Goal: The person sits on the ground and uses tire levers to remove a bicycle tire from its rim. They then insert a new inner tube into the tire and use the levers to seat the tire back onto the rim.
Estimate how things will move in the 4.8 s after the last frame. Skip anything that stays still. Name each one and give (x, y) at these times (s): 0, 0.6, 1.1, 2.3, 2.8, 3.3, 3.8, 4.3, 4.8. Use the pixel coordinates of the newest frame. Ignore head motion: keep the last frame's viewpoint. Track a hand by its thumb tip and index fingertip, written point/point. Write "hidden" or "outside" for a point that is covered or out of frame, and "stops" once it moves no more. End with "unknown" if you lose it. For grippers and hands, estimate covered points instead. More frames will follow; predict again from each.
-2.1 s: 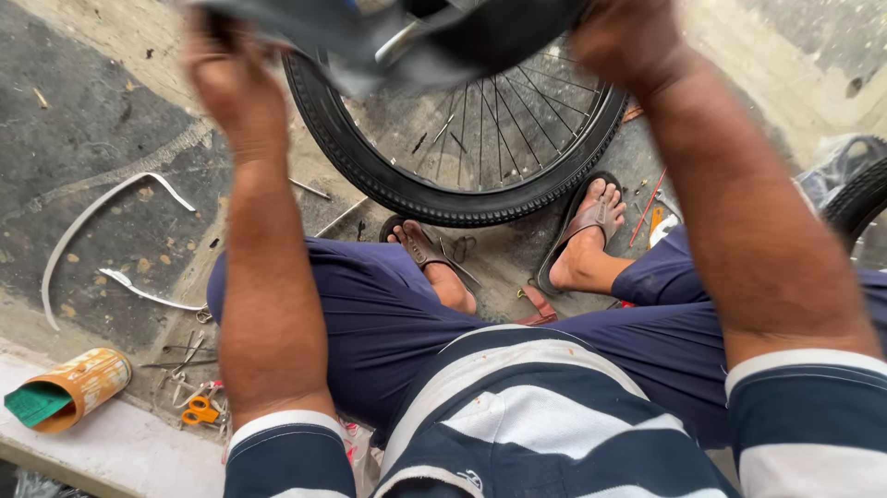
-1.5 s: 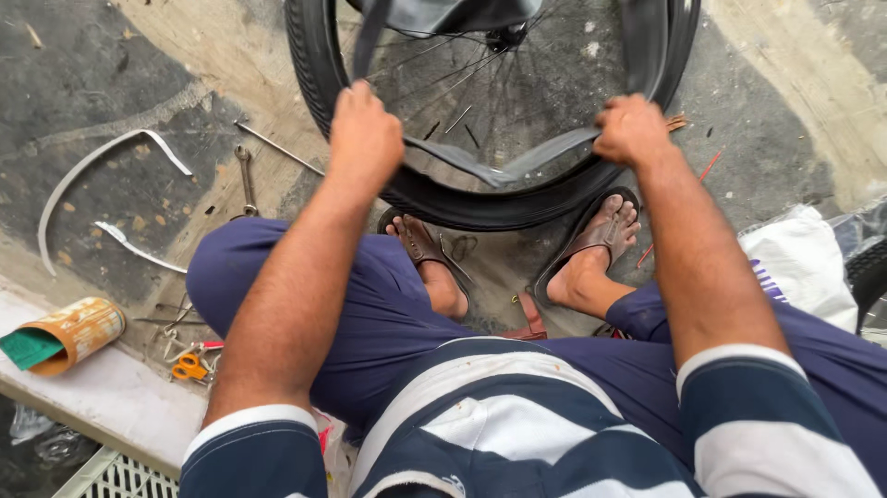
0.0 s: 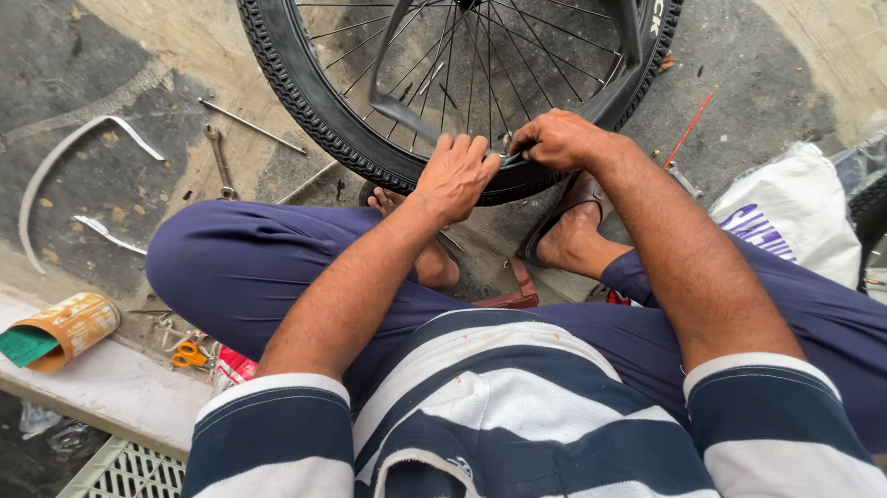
spoked bicycle wheel with black tire: (464, 69) (473, 72) (474, 80) (471, 86) (475, 86) (470, 86) (467, 81) (441, 45) (444, 56)
gray rubber inner tube: (478, 152) (497, 162) (490, 166) (574, 118) (578, 114) (574, 115) (580, 119) (428, 61) (429, 57)
left hand: (469, 183)/(481, 170) (471, 166)/(472, 157) (450, 178)/(445, 174) (467, 165)/(471, 159) (465, 163)/(465, 165) (486, 172)/(466, 169) (481, 174)/(470, 167) (487, 184)/(469, 165) (488, 183)/(470, 162)
right hand: (533, 156)/(514, 151) (524, 196)/(528, 156) (521, 197)/(519, 167) (501, 182)/(499, 177) (495, 180)/(492, 177) (495, 167)/(497, 158) (504, 162)/(504, 149) (654, 180)/(665, 173) (649, 178)/(650, 173)

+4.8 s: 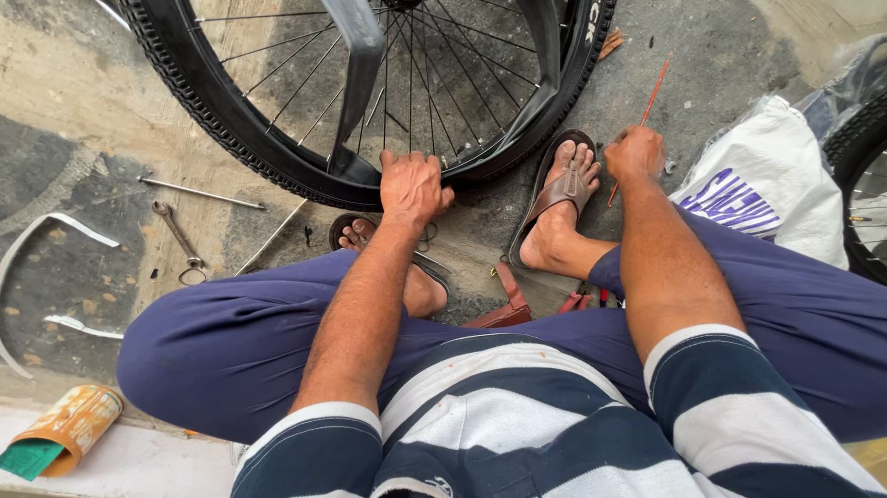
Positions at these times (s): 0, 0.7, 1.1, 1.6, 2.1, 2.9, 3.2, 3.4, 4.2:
spoked bicycle wheel with black tire: (377, 76) (398, 80) (405, 85) (404, 86) (402, 90) (396, 93) stops
gray rubber inner tube: (360, 83) (367, 86) (371, 92) (369, 92) (367, 93) (361, 98) stops
left hand: (450, 193)/(428, 176) (449, 193)/(428, 173) (448, 189)/(427, 173) (445, 185)/(430, 172) (447, 187)/(429, 173) (435, 168)/(429, 171) (438, 174)/(428, 172) stops
right hand: (617, 147)/(617, 141) (446, 139)/(442, 129) (444, 155)/(446, 148) (445, 156)/(446, 149) (447, 159)/(456, 154) (437, 144)/(449, 150) (441, 146)/(450, 151) (447, 136)/(460, 144) (442, 143)/(460, 156)

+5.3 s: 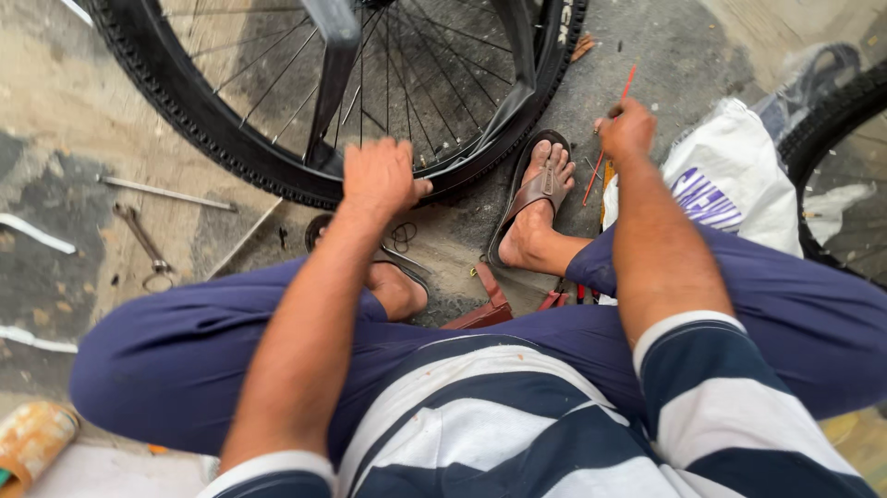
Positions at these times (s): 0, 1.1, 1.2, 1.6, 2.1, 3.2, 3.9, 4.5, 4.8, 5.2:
spoked bicycle wheel with black tire: (349, 72) (378, 97) (378, 98) (385, 92) (385, 86) (394, 82) (393, 80) (347, 91) (351, 93) (355, 105)
gray rubber inner tube: (333, 76) (481, 97) (475, 102) (485, 89) (484, 83) (496, 81) (494, 80) (328, 61) (341, 64) (474, 100)
left hand: (433, 186)/(403, 151) (335, 129)/(296, 108) (335, 128)/(294, 108) (335, 129)/(296, 111) (338, 128)/(298, 108) (342, 133)/(305, 115) (343, 132)/(305, 111) (354, 138)/(319, 107) (361, 136)/(328, 103) (352, 134)/(315, 102)
right hand: (601, 122)/(613, 117) (416, 153)/(416, 136) (412, 155)/(414, 135) (419, 152)/(421, 146) (414, 153)/(418, 145) (419, 156)/(424, 146) (416, 156)/(423, 144) (503, 77)/(517, 77) (584, 136)/(594, 146) (571, 55)/(570, 53)

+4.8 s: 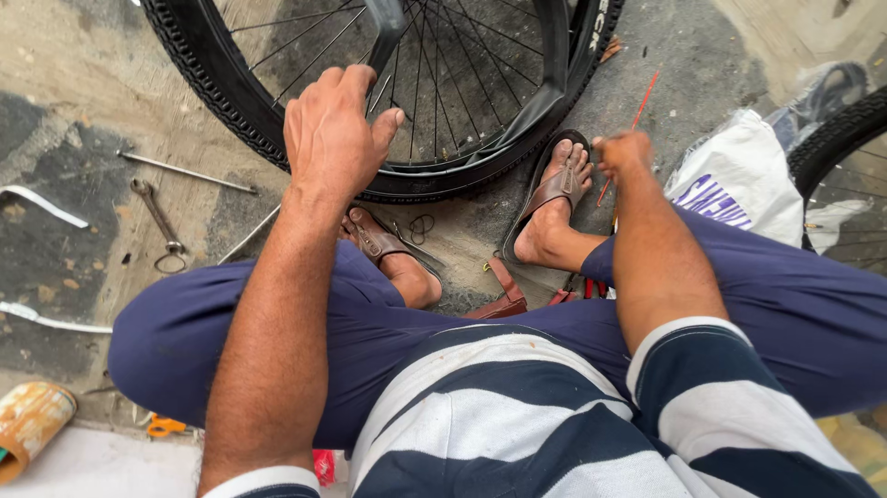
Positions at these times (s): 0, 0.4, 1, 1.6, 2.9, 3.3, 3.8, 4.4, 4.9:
spoked bicycle wheel with black tire: (395, 72) (397, 84) (400, 72) (395, 69) (406, 81) (410, 69) (392, 59) (386, 5) (395, 21)
gray rubber inner tube: (388, 41) (518, 86) (527, 88) (536, 93) (522, 84) (528, 73) (487, 18) outside (458, 12)
left hand: (400, 116)/(371, 80) (391, 114)/(357, 78) (386, 117)/(352, 77) (387, 118)/(358, 80) (376, 113)/(343, 82) (407, 141)/(393, 128) (384, 177)/(381, 166) (418, 177)/(416, 175) (362, 172)/(358, 176)
right hand: (598, 139)/(607, 150) (597, 57)/(596, 55) (445, 147)/(438, 140) (445, 145)/(444, 138) (435, 143)/(433, 137) (441, 114)/(442, 102) (487, 133)/(482, 137) (460, 148)/(446, 145) (405, 191)/(400, 168)

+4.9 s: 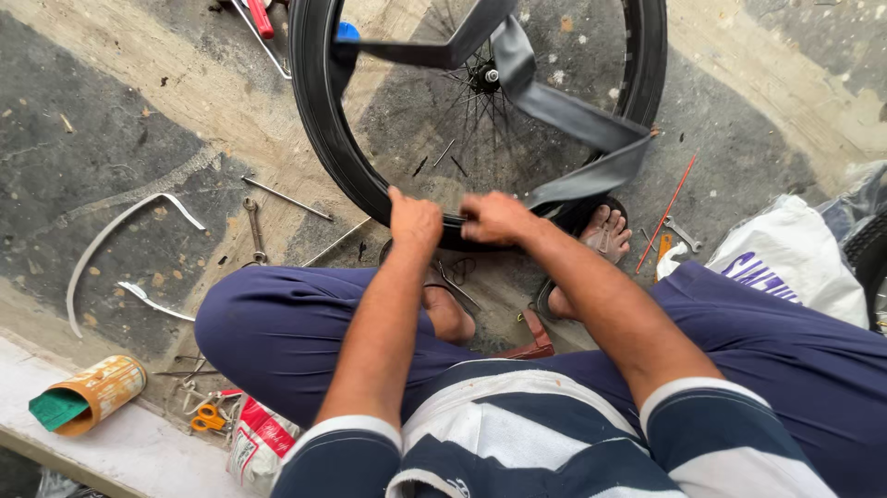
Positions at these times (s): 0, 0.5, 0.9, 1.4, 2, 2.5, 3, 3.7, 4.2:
spoked bicycle wheel with black tire: (481, 97) (480, 110) (469, 112) (481, 119) (487, 117) (487, 102) (489, 97) (488, 98) (487, 105)
gray rubber inner tube: (534, 94) (578, 176) (555, 153) (553, 161) (589, 117) (374, 89) (437, 52) (428, 150) (414, 145)
left hand: (432, 213)/(427, 217) (397, 188)/(393, 185) (426, 231)/(431, 203) (419, 215)/(420, 214) (400, 199)/(394, 199) (429, 86)/(422, 83) (443, 44)/(410, 22) (254, 62)/(225, 19) (273, 64)/(242, 32)
right hand: (466, 234)/(465, 214) (610, 101)/(621, 100) (461, 215)/(449, 189) (467, 218)/(449, 211) (535, 237)/(539, 214) (492, 205)/(516, 194) (573, 188)/(571, 182) (574, 176)/(572, 170) (577, 191)/(573, 170)

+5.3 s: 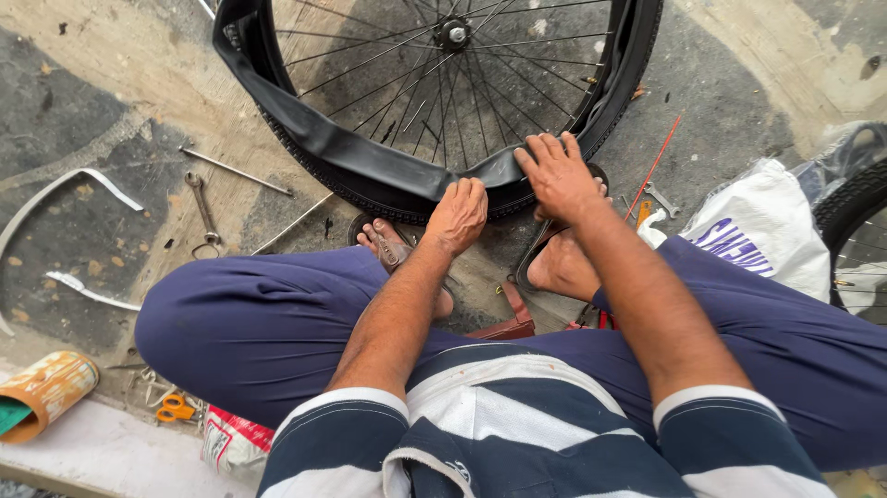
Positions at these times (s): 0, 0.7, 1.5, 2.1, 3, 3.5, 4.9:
spoked bicycle wheel with black tire: (446, 83) (441, 89) (443, 101) (438, 100) (455, 106) (447, 105) (483, 74)
gray rubber inner tube: (353, 155) (341, 151) (340, 168) (333, 152) (372, 118) (360, 154) (624, 83)
left hand: (476, 207)/(475, 190) (477, 218)/(487, 206) (446, 192)/(451, 180) (463, 217)/(464, 209) (494, 231)/(502, 183) (464, 216)/(466, 208) (359, 135)/(300, 139)
right hand: (540, 213)/(520, 149) (532, 202)/(535, 196) (501, 182)/(499, 170) (505, 229)/(510, 195) (533, 187)/(517, 175) (508, 203)/(505, 194) (445, 225)/(428, 193)

